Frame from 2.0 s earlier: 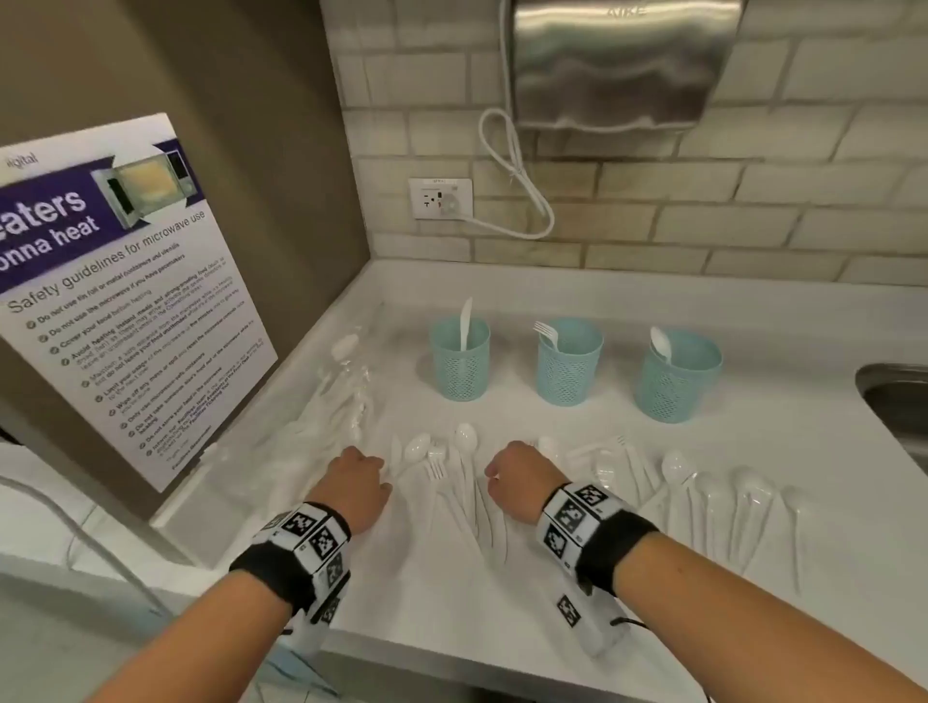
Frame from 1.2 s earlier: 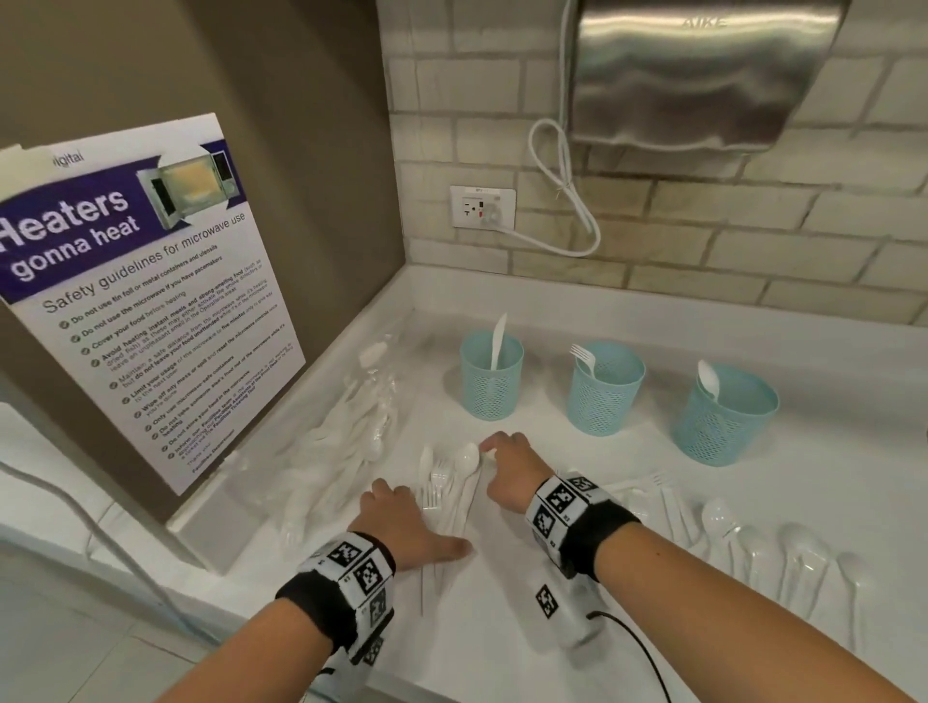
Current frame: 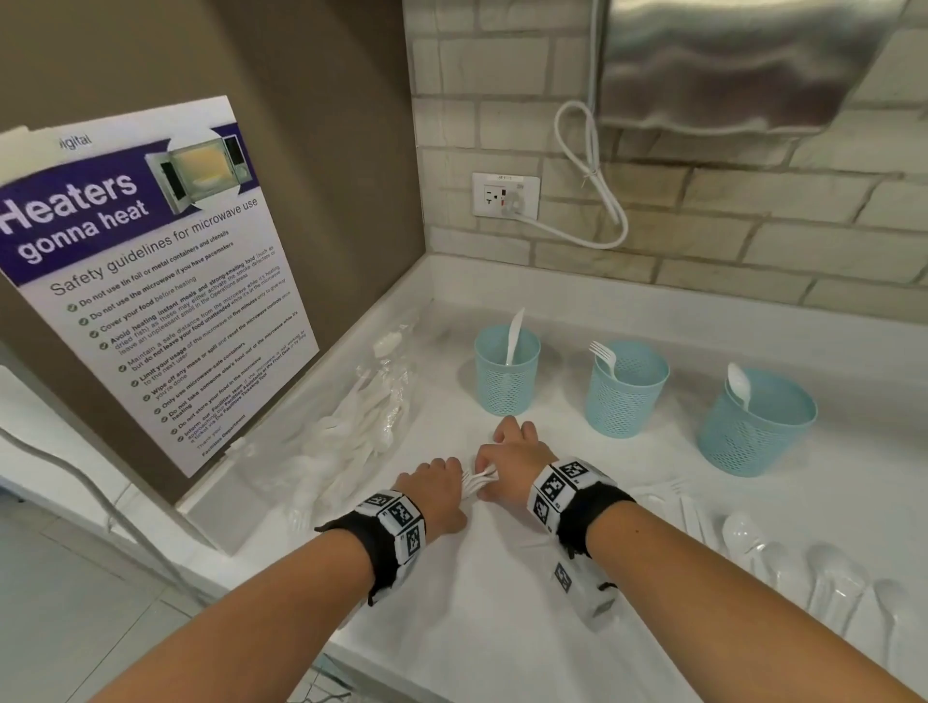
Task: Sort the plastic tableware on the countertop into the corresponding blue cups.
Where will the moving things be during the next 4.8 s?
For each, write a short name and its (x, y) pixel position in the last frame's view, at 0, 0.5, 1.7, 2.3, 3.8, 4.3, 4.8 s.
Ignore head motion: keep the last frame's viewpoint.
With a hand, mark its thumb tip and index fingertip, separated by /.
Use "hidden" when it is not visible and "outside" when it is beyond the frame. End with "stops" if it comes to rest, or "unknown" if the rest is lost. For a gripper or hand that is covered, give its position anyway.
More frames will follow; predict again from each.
bunch of white plastic cutlery: (477, 481) (492, 425) (516, 384) (516, 367) (500, 324) (531, 338) (563, 325)
white plastic forks: hidden hidden hidden hidden hidden (607, 274) (604, 295)
left hand: (452, 509)/(448, 477) (487, 451)/(482, 432) (527, 395)/(532, 387) (516, 368)/(530, 380) (506, 347)/(504, 335) (537, 353)/(528, 333) (574, 348)/(562, 332)
right hand: (476, 492)/(478, 471) (492, 425)/(499, 377) (543, 342)/(531, 340) (548, 334)/(531, 334) (492, 330)/(509, 321) (603, 244)/(600, 259) (587, 294)/(588, 303)

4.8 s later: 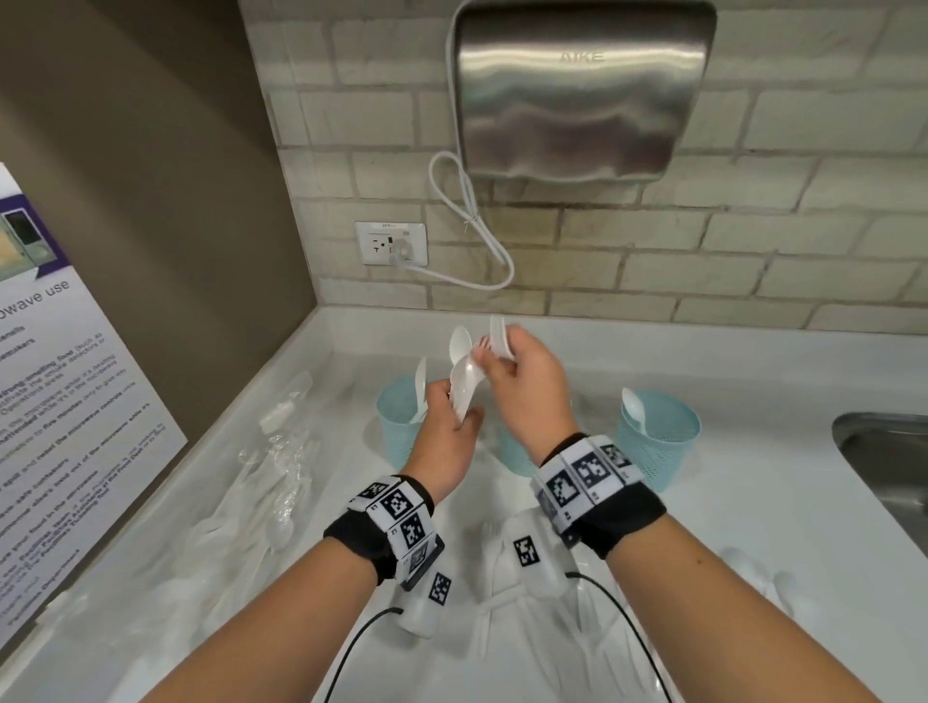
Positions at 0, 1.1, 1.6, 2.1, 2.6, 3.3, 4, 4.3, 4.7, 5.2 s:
bunch of white plastic cutlery: (463, 377) (498, 384) (626, 367) (637, 409) stops
bunch of white plastic cutlery: (551, 616) (551, 616) (551, 616) (551, 616) (532, 583) (525, 588) (546, 579) (533, 575) (553, 565) (549, 563)
white plastic forks: (499, 341) hidden (526, 397) stops
left hand: (476, 400)/(463, 383) (504, 417)/(513, 406) (552, 457)/(553, 441) (524, 593)/(492, 557) (501, 612)/(494, 592) (453, 558)/(454, 554) (534, 630)/(484, 569) (526, 614)/(487, 557) (587, 634)/(518, 555) (560, 639)/(504, 549)
right hand: (478, 346)/(481, 354) (519, 372)/(530, 359) (613, 369)/(614, 370) (654, 404)/(684, 383) (567, 531)/(550, 521) (582, 525)/(568, 526) (619, 611)/(605, 582) (580, 607)/(551, 583) (607, 594)/(592, 570) (599, 585)/(563, 524)

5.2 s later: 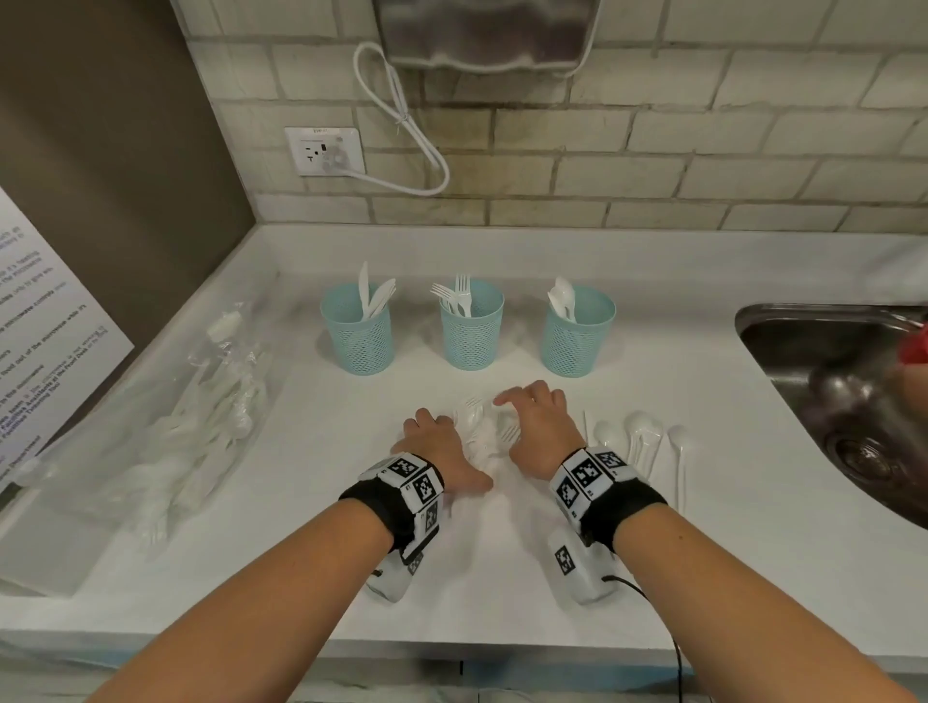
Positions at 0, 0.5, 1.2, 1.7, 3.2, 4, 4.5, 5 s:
bunch of white plastic cutlery: (486, 435) (460, 435) (459, 407) (419, 347) (305, 301) (346, 292) (375, 285) (395, 282)
white plastic knives: hidden hidden hidden hidden (403, 219) hidden hidden (373, 299)
white plastic fork: hidden hidden hidden hidden hidden (380, 273) (478, 248) hidden
left hand: (490, 485)/(446, 426) (445, 477)/(432, 434) (442, 432)/(431, 419) (453, 377)/(447, 345) (336, 307)/(349, 320) (377, 298)/(394, 312) (402, 300)/(397, 321) (418, 292)/(428, 297)
right hand: (524, 442)/(495, 399) (478, 445)/(456, 404) (469, 417)/(467, 378) (406, 339)/(433, 283) (402, 197)/(401, 207) (379, 279)/(369, 280) (491, 219)/(477, 213) (420, 279)/(421, 281)

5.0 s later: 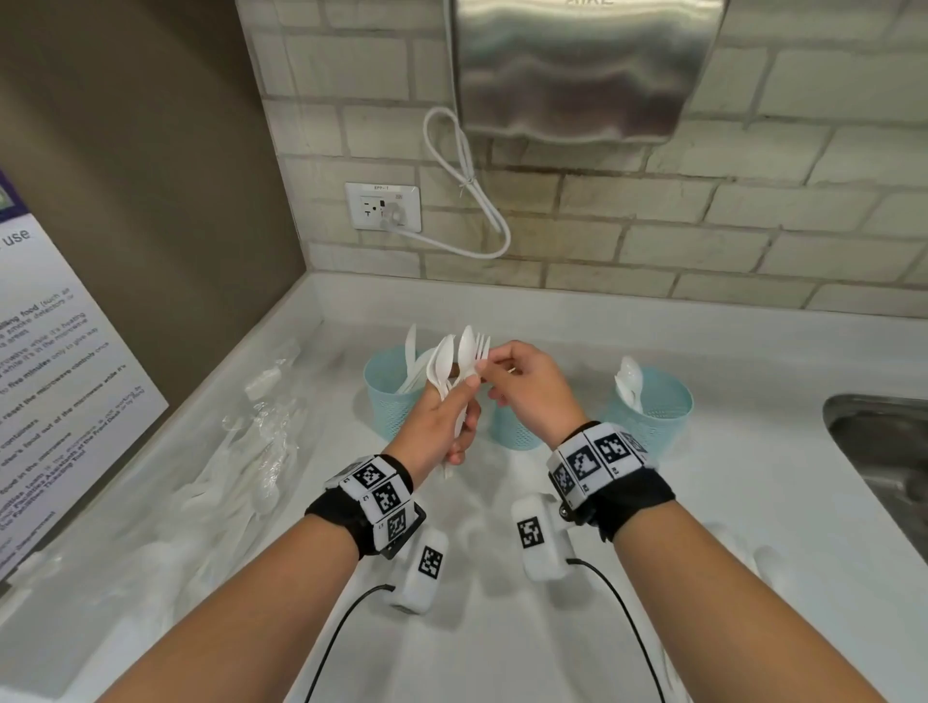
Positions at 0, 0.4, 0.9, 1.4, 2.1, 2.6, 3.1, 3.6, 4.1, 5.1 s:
bunch of white plastic cutlery: (454, 370) (451, 359) (459, 355) (470, 358) (500, 349) (491, 336) (486, 334) (511, 344) (675, 313) (630, 384)
bunch of white plastic cutlery: (747, 562) (747, 562) (747, 562) (747, 562) (747, 562) (747, 562) (747, 562) (747, 562) (747, 562) (702, 593)
white plastic fork: (481, 352) (536, 326) (513, 370) hidden hidden hidden hidden hidden hidden hidden
white plastic forks: hidden hidden hidden (534, 335) (528, 351) (545, 325) (519, 369) stops
left hand: (475, 373)/(486, 381) (466, 370)/(475, 387) (472, 371)/(459, 376) (489, 386)/(469, 367) (487, 361)/(507, 377) (489, 353)/(498, 366) (481, 363)/(492, 373) (504, 379)/(526, 368) (577, 417)/(575, 404) (693, 628)/(643, 534)
right hand: (478, 358)/(479, 361) (566, 296)/(566, 287) (522, 327)/(520, 330) (553, 302)/(550, 307) (507, 354)/(512, 359) (549, 313)/(560, 314) (569, 302)/(549, 313) (557, 330)/(556, 324) (657, 310)/(665, 317) (768, 596)/(747, 565)

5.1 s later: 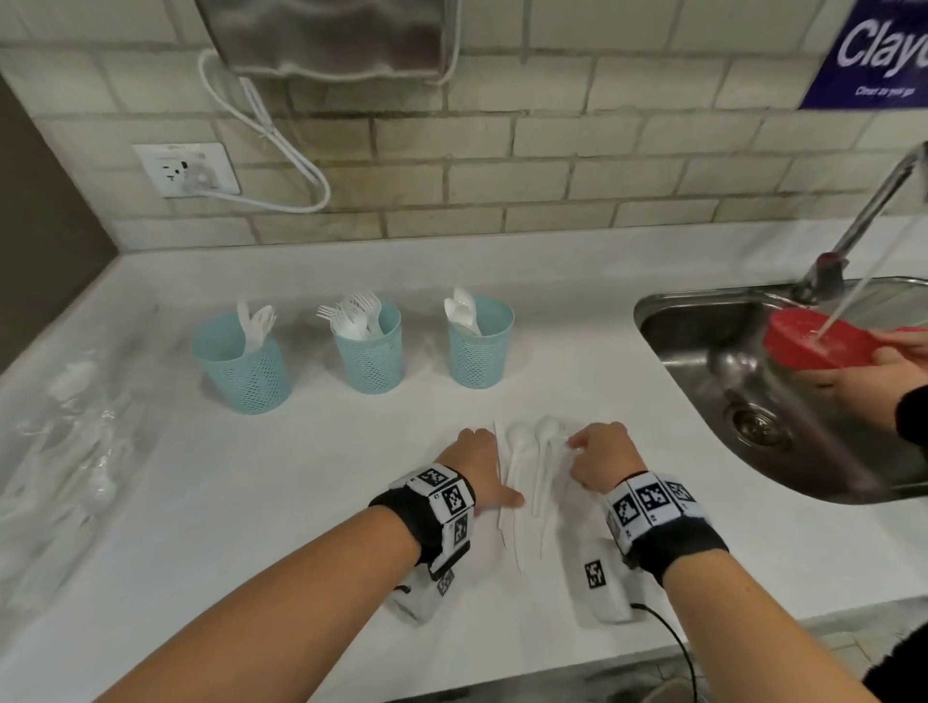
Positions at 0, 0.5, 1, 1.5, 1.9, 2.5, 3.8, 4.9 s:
bunch of white plastic cutlery: (531, 471) (520, 445) (494, 440) (467, 446) (442, 394) (336, 374) (211, 317) (221, 296)
white plastic fork: hidden hidden hidden hidden hidden hidden (257, 299) (337, 251)
left hand: (524, 500)/(488, 439) (535, 502)/(487, 442) (478, 494)/(463, 439) (434, 468)/(436, 439) (437, 423)/(431, 404) (384, 397)/(389, 380) (256, 318)/(276, 332) (265, 302)/(282, 316)
right hand: (580, 460)/(570, 442) (569, 431)/(565, 399) (515, 443)/(508, 417) (491, 464)/(498, 412) (457, 403)/(460, 371) (329, 383)/(352, 319) (290, 281)/(285, 294) (339, 215)/(328, 224)

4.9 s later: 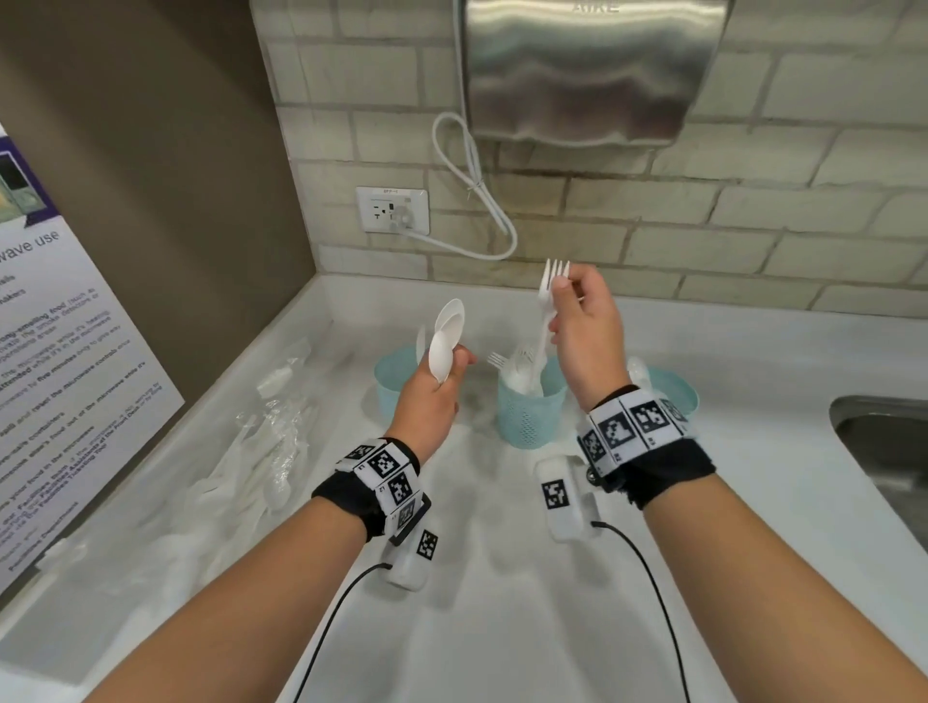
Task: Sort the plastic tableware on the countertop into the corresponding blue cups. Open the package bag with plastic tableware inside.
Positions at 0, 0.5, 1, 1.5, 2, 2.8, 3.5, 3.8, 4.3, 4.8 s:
clear plastic bag of cutlery: (220, 500) (220, 500) (220, 500) (220, 500) (220, 500) (220, 500) (411, 494) (454, 492) (521, 482) (492, 490)
bunch of white plastic cutlery: (445, 344) (515, 357) (666, 335) (701, 355) (696, 372) (687, 400) stops
left hand: (461, 347)/(473, 363) (528, 365)/(524, 369) (650, 406)/(634, 383) (658, 416)/(642, 404) (592, 435)/(591, 417) (102, 531)/(142, 489) (291, 433)/(282, 433) (345, 450)/(357, 434) (353, 443)/(357, 444) (331, 432)/(332, 435)
right hand: (558, 277)/(547, 285) (573, 335)/(570, 328) (633, 318)/(644, 343) (668, 356)/(673, 355) (612, 392)/(609, 375) (219, 475)/(179, 438) (472, 440)/(462, 433) (503, 454)/(489, 435) (373, 432)/(370, 437) (668, 459)/(659, 463)

